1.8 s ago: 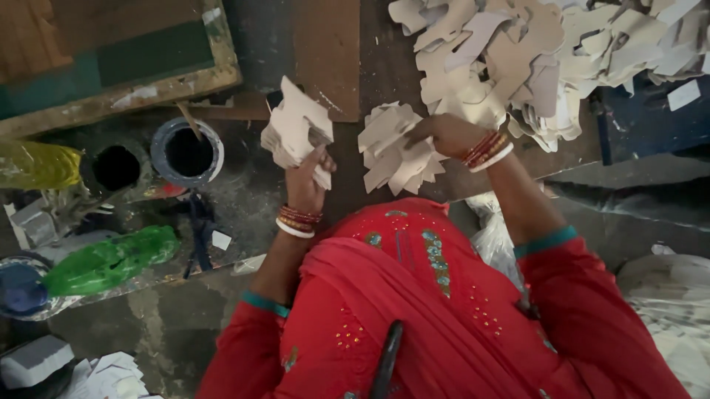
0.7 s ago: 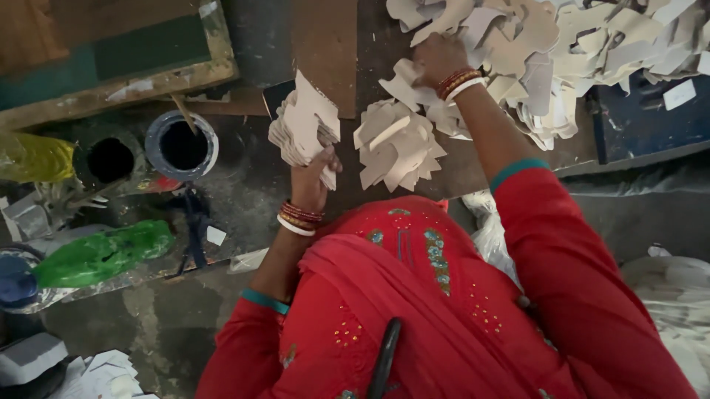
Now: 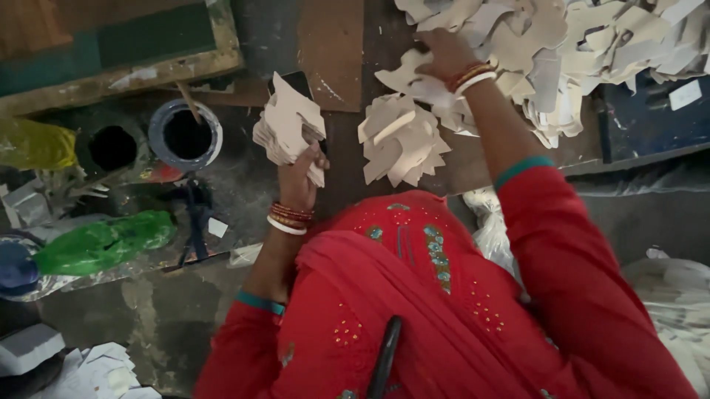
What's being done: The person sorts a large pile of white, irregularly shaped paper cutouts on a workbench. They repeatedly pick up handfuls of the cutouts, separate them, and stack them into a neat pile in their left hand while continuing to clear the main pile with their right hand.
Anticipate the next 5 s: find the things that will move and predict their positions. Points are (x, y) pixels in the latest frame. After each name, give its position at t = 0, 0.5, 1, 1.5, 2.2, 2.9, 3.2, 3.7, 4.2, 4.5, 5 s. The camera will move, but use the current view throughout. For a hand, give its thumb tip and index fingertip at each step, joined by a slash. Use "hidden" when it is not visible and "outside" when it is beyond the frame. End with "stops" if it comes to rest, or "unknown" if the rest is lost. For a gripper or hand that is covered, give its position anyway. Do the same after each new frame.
stack of white paper cutouts: (290, 125) (285, 129) (311, 122) (330, 116) (328, 120) (335, 120) (347, 124) (350, 125) (310, 117) (302, 117) (320, 113)
white paper cutout: (408, 75) (420, 74) (393, 134) (393, 134) (393, 134) hidden hidden hidden hidden hidden hidden
white paper cutout: hidden hidden (435, 75) (408, 33) (338, 109) (341, 108) hidden hidden hidden hidden hidden
white paper cutout: hidden hidden hidden hidden (439, 93) (401, 126) (360, 112) (363, 114) (318, 106) (309, 107) hidden
white paper cutout: hidden hidden hidden hidden hidden hidden (445, 88) (445, 88) (454, 91) (467, 86) (397, 120)
left hand: (314, 147)/(311, 142) (311, 148)/(306, 141) (337, 147)/(336, 141) (344, 144)/(347, 135) (350, 150)/(349, 140) (355, 158)/(351, 131) (355, 160)/(360, 126) (358, 165)/(363, 144) (340, 150)/(334, 133) (332, 148)/(324, 132) (352, 152)/(345, 135)
right hand: (416, 65)/(414, 39) (460, 78)/(454, 70) (434, 84)/(430, 74) (401, 83)/(397, 74) (457, 103)/(450, 86) (417, 96)/(426, 82) (387, 95)/(399, 91) (426, 81)/(429, 58) (470, 84)/(476, 74) (483, 79)/(488, 71) (418, 107)/(422, 95)

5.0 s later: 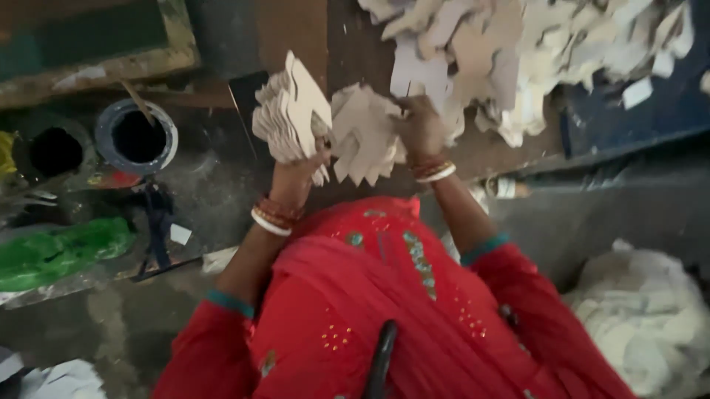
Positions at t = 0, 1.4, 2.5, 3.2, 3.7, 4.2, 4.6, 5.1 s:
stack of white paper cutouts: (291, 116) (301, 120) (285, 116) (282, 114) (295, 115) (322, 115) (277, 112) (283, 112)
white paper cutout: hidden (417, 100) (347, 120) (359, 129) stops
white paper cutout: hidden hidden (423, 109) (423, 109) (434, 104) (334, 102) (287, 99) (294, 98)
white paper cutout: hidden hidden hidden hidden hidden (438, 113) (440, 105) (429, 100)
left hand: (324, 157)/(317, 140) (332, 158)/(327, 147) (318, 150)/(311, 138) (314, 149)/(311, 143) (323, 155)/(317, 137) (346, 161)/(342, 129) (312, 143)/(306, 138) (315, 144)/(307, 132)
right hand: (393, 113)/(397, 101) (429, 110)/(439, 91) (376, 131)/(375, 120) (438, 135)/(457, 128) (450, 119)/(456, 111) (346, 170)/(339, 139) (432, 128)/(441, 119) (434, 127)/(458, 100)

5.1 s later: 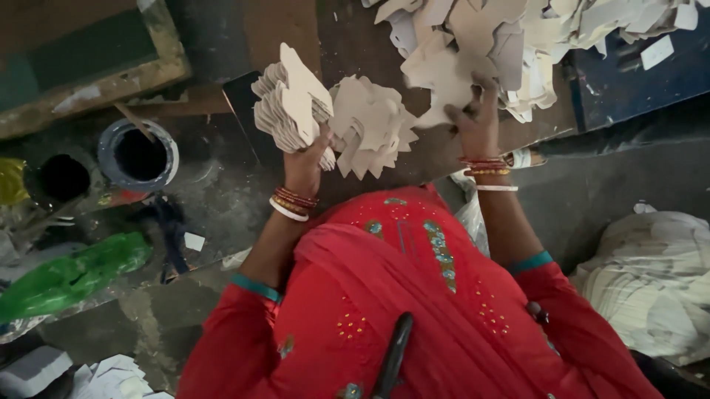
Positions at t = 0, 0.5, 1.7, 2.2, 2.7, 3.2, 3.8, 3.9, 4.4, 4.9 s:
stack of white paper cutouts: (292, 105) (262, 122) (285, 117) (284, 122) (277, 126) (291, 99) (302, 96) (305, 95) (305, 99) (285, 108)
white paper cutout: (442, 80) (360, 114) (357, 99) (357, 99) (357, 99) hidden hidden hidden hidden hidden
white paper cutout: hidden hidden (428, 90) (409, 102) (409, 99) (340, 100) (327, 94) (327, 91) (331, 88) (302, 98)
white paper cutout: hidden hidden hidden hidden hidden hidden hidden hidden (442, 78) (420, 41)
left hand: (326, 136)/(318, 124) (303, 145)/(295, 139) (325, 146)/(319, 143) (321, 151)/(315, 143) (316, 156)/(309, 149) (345, 145)/(331, 125) (347, 151)/(331, 107) (352, 153)/(335, 112) (357, 156)/(348, 122) (315, 143)/(306, 120)
right hand: (448, 108)/(472, 78) (365, 157)/(369, 121) (425, 93)/(440, 82) (421, 101)/(426, 83) (422, 126)/(412, 122) (371, 94)/(362, 84) (350, 92)/(340, 77) (344, 98)/(335, 84) (345, 100)/(349, 95) (380, 45)/(391, 40)

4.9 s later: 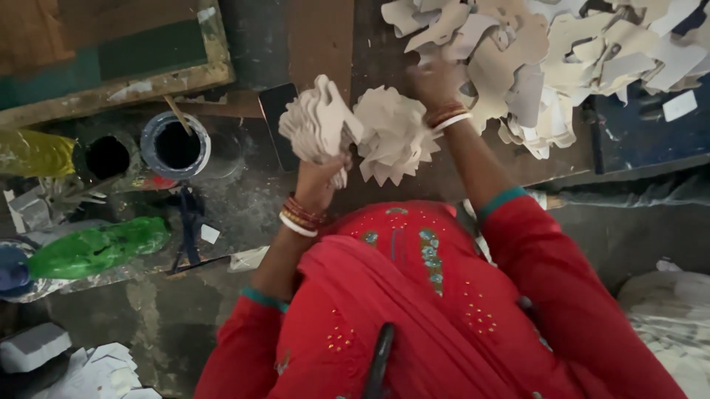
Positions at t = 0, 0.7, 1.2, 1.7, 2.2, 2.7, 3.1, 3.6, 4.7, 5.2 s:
stack of white paper cutouts: (318, 124) (304, 123) (313, 130) (303, 131) (306, 133) (304, 136) (302, 132) (342, 131) (348, 138) (368, 135)
white paper cutout: (449, 69) (413, 71) (381, 113) (385, 122) (386, 121) (392, 116) (399, 118) (399, 118) (399, 118) hidden
left hand: (344, 159)/(337, 137) (332, 151)/(325, 136) (341, 157)/(335, 143) (333, 160)/(324, 143) (336, 163)/(328, 147) (332, 168)/(325, 151) (330, 168)/(322, 149) (363, 174)/(360, 157) (375, 179)/(369, 160) (391, 181)/(385, 161)
right hand: (410, 70)/(421, 66) (434, 92)/(431, 76) (397, 133)/(394, 125) (402, 139)/(397, 127) (408, 127)/(408, 120) (363, 137)/(368, 96) (481, 121)/(492, 125) (486, 136)/(496, 134) (475, 167)/(470, 157) (477, 154)/(475, 148)

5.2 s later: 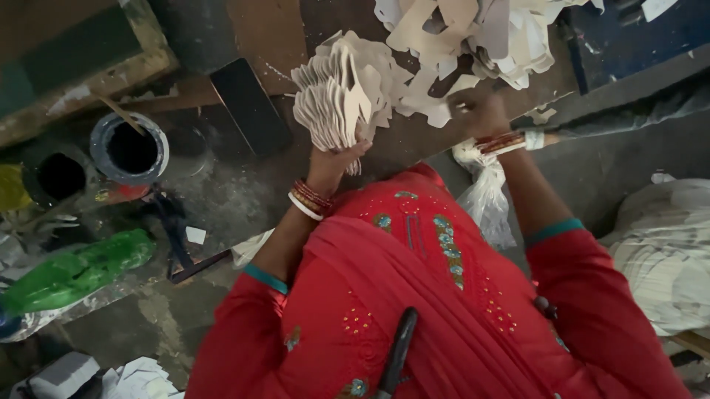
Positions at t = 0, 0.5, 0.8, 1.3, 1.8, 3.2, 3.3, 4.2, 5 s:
stack of white paper cutouts: (333, 102) (363, 100) (351, 106) (268, 88) (261, 93) (316, 73) (315, 69) (284, 70) (307, 68)
white paper cutout: (430, 98) (394, 111) (393, 98) (294, 75) (287, 81) hidden hidden hidden hidden
white paper cutout: hidden (450, 85) (428, 95) (450, 113) (342, 59) (380, 35) (380, 35) (380, 35) hidden
white paper cutout: hidden hidden hidden hidden hidden hidden hidden outside (331, 57)
left hand: (364, 149)/(355, 129) (399, 154)/(389, 127) (379, 153)/(364, 122) (316, 129)/(303, 114) (306, 131)/(297, 119) (362, 131)/(356, 118) (362, 126)/(354, 108) (324, 106)/(314, 84) (351, 117)/(334, 83)
right hand: (454, 107)/(452, 101) (403, 110)/(407, 116) (435, 103)/(431, 91) (453, 91)/(453, 73) (356, 80)/(357, 40) (357, 72)/(360, 80) (353, 68)/(353, 76) outside (340, 66)/(346, 62)

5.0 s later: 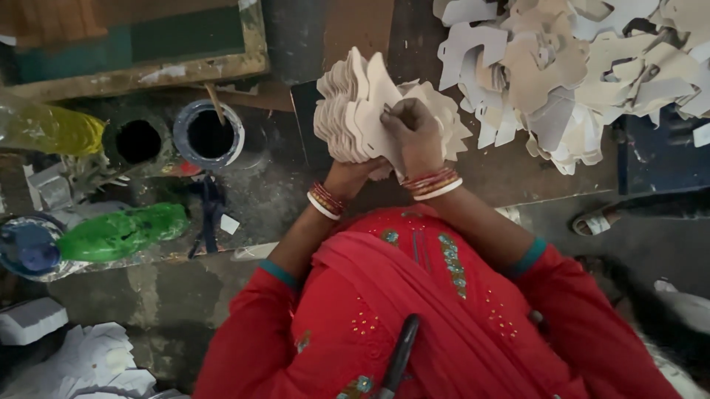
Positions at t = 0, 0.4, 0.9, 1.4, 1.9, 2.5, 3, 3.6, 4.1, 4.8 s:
stack of white paper cutouts: (353, 111) (341, 113) (341, 116) (329, 112) (330, 119) (327, 126) (322, 117) (342, 114) (334, 118) (333, 125)
white paper cutout: (379, 109) (361, 105) (364, 115) (348, 107) hidden hidden hidden hidden hidden hidden
white paper cutout: (470, 50) (470, 50) (477, 46) (413, 113) (415, 120) (413, 128) (413, 128) hidden hidden hidden
white paper cutout: (466, 11) (466, 11) (466, 11) (466, 11) (466, 11) (452, 8) (444, 34) (362, 92) (360, 110) (362, 115)
left hand: (380, 162)/(372, 129) (370, 159)/(363, 128) (364, 163)/(364, 140) (355, 155)/(353, 130) (356, 161)/(354, 137) (350, 166)/(348, 141) (346, 155)/(344, 131) (367, 161)/(359, 121) (359, 161)/(351, 121) (345, 161)/(349, 146)
right hand: (385, 118)/(391, 116) (366, 120)/(370, 109) (451, 54)/(456, 24) (434, 127)/(440, 108) (410, 138)/(403, 128) (464, 24)/outside (431, 65)/(438, 53) (361, 144)/(355, 104) (340, 178)/(349, 123) (452, 112)/(468, 74)

